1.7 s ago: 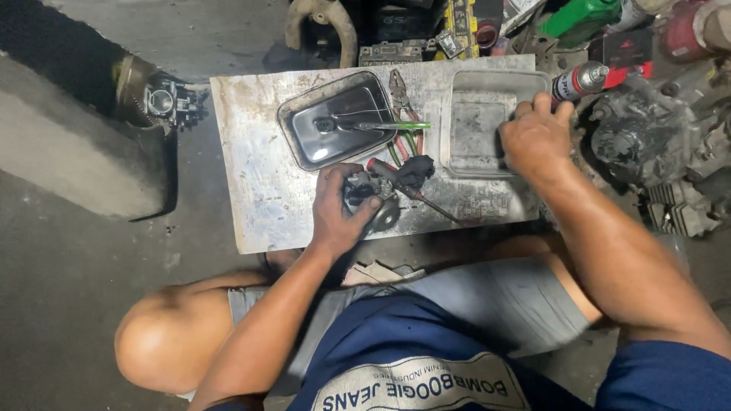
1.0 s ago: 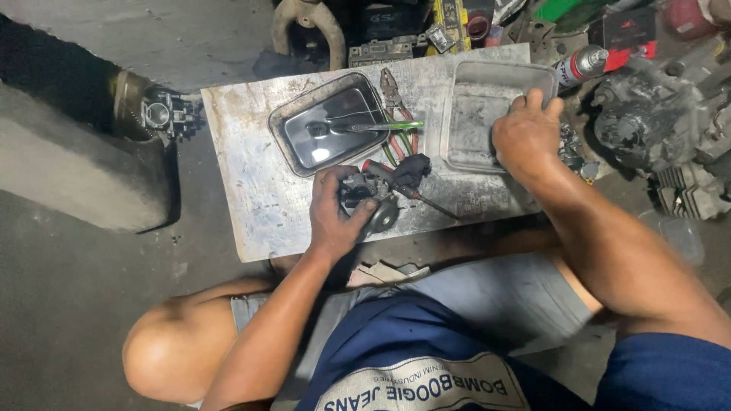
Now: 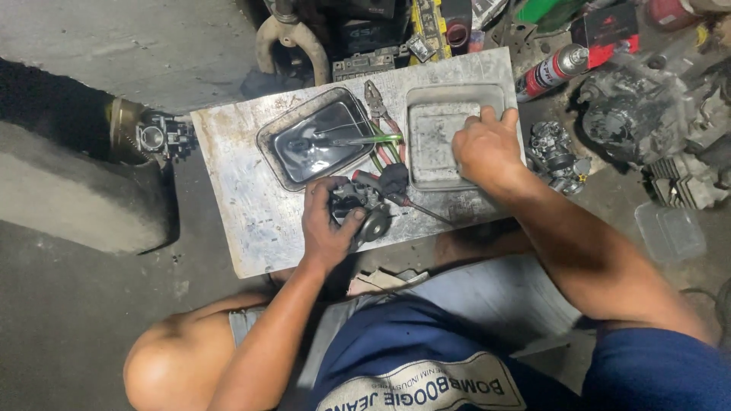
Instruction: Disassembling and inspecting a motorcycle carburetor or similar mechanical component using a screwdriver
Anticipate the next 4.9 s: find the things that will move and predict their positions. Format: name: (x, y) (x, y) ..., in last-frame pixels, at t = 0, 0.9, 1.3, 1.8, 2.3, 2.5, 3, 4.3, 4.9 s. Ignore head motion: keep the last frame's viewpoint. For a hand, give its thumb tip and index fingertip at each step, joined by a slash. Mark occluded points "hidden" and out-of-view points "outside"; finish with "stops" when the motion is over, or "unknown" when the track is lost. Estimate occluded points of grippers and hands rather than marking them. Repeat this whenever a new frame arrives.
translucent plastic container: (457, 137) (441, 131) stops
metal carburetor with round cap: (359, 209) (351, 211) (352, 210) (349, 210) (343, 210) (343, 210) (348, 207) stops
red and black screwdriver: (389, 193) (389, 193) (389, 193) (389, 193) (389, 193) (389, 193) (375, 182) (425, 155) (419, 162)
left hand: (366, 210)/(344, 181) (345, 209)/(340, 182) (349, 205)/(342, 180) (346, 207)/(337, 182) (352, 206)/(328, 188) (350, 206)/(324, 189) (350, 206)/(330, 188) (351, 203)/(340, 186) (352, 202)/(339, 183)
right hand: (471, 151)/(471, 148) (363, 201)/(360, 192) (369, 204)/(363, 195) (365, 202)/(367, 194) (359, 198)/(358, 192) (359, 195)/(355, 185) (401, 207)/(408, 191) (424, 191)/(426, 169) (389, 175)/(400, 152)

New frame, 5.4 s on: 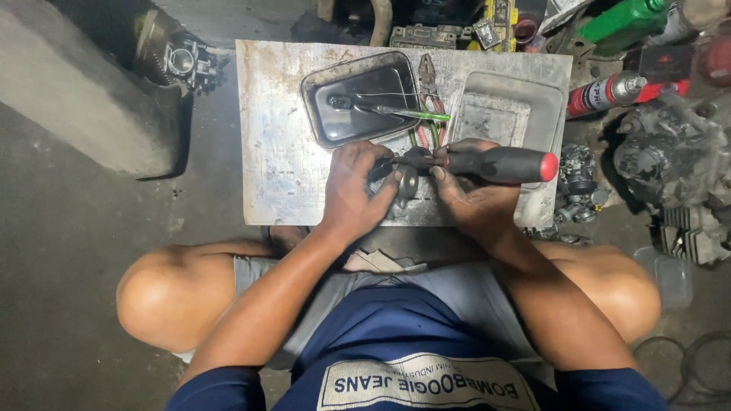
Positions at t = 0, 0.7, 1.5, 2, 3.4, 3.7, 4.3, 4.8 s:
metal carburetor with round cap: (394, 178) (393, 178) (386, 193) (387, 201) (389, 185) (386, 180) stops
red and black screwdriver: (471, 163) (462, 168) (455, 195) (460, 194) (468, 171) (463, 167) (466, 162) (462, 167)
left hand: (396, 177)/(389, 158) (396, 177)/(390, 155) (403, 201)/(381, 165) (389, 217)/(382, 172) (402, 205)/(383, 147) (403, 199)/(373, 145) (411, 204)/(379, 159) (406, 201)/(379, 166)
right hand: (432, 167)/(465, 140) (444, 175)/(524, 137) (462, 208)/(509, 187) (479, 195)/(502, 181) (497, 157)/(518, 164) (502, 171)/(511, 130) (495, 155)/(518, 120) (491, 154)/(512, 145)

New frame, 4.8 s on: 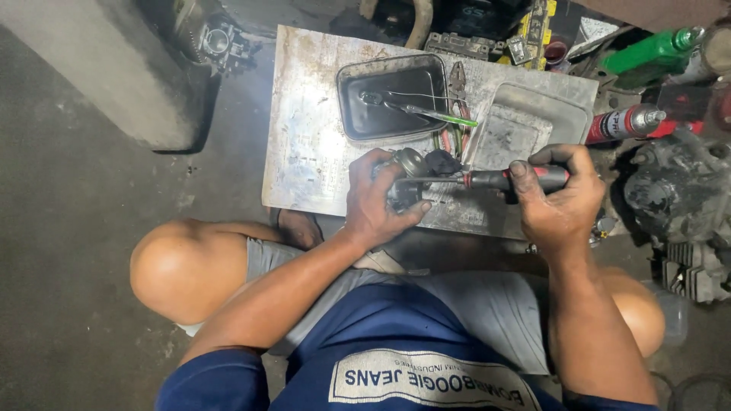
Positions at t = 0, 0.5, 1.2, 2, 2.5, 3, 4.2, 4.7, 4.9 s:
right hand: (517, 169)/(539, 163) (510, 164)/(541, 151) (506, 167)/(537, 140) (514, 165)/(529, 144) (513, 178)/(533, 135) (519, 177)/(531, 129) (516, 165)/(539, 119) (500, 166)/(530, 142) (502, 168)/(530, 135)

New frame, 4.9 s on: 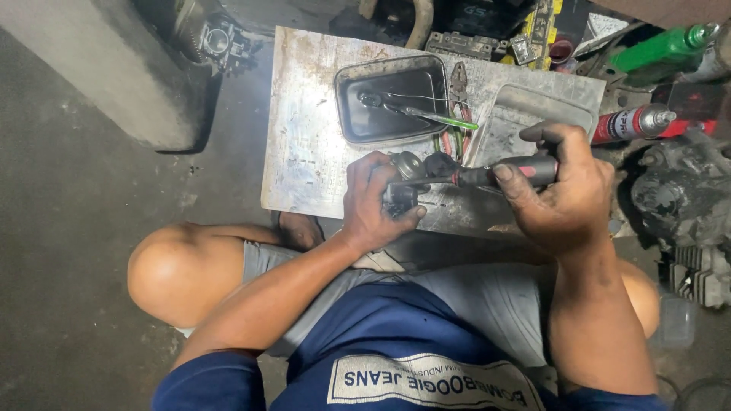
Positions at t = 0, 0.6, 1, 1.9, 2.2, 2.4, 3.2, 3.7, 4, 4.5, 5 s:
left hand: (422, 208)/(397, 172) (421, 208)/(398, 169) (421, 211)/(399, 172) (420, 211)/(400, 173) (420, 211)/(399, 169) (421, 211)/(399, 169) (423, 210)/(396, 175) (419, 211)/(395, 174) (420, 210)/(397, 171) (420, 209)/(397, 171) (389, 194)/(393, 175)
right hand: (502, 170)/(532, 137) (498, 170)/(524, 156) (507, 173)/(528, 146) (502, 173)/(528, 139) (515, 185)/(533, 138) (513, 184)/(533, 139) (523, 177)/(533, 138) (506, 175)/(539, 133) (514, 180)/(536, 147) (513, 178)/(534, 146) (502, 175)/(529, 153)

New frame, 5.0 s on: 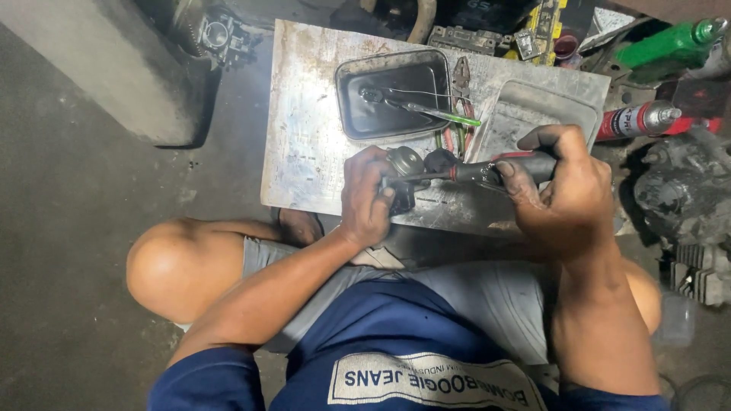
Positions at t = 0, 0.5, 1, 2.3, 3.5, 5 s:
right hand: (506, 171)/(534, 149) (523, 176)/(536, 145) (516, 172)/(541, 132) (517, 192)/(521, 151) (511, 181)/(537, 140) (512, 171)/(536, 144)

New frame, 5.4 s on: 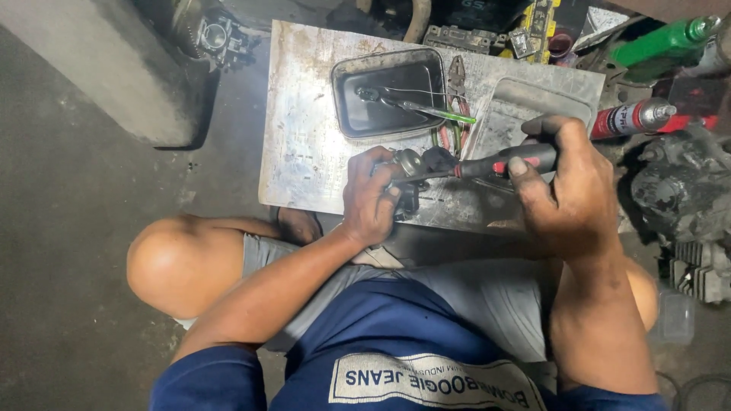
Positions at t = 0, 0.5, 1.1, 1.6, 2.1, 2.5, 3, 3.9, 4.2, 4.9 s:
red and black screwdriver: (480, 167) (478, 173) (476, 175) (477, 173) (480, 168) (492, 168) (502, 169) (505, 174) stops
left hand: (397, 189)/(403, 167) (397, 190)/(403, 171) (396, 191)/(401, 172) (398, 189)/(402, 171) (398, 188)/(402, 170) (406, 192)/(406, 170) (414, 193)/(409, 166) stops
right hand: (520, 171)/(535, 131) (511, 163)/(530, 143) (506, 169)/(527, 152) (510, 167)/(539, 144) (524, 175)/(542, 130) (539, 170)/(545, 136) (550, 170)/(549, 144) (543, 167)/(550, 164) (547, 173)/(550, 160) (549, 154)/(551, 154)

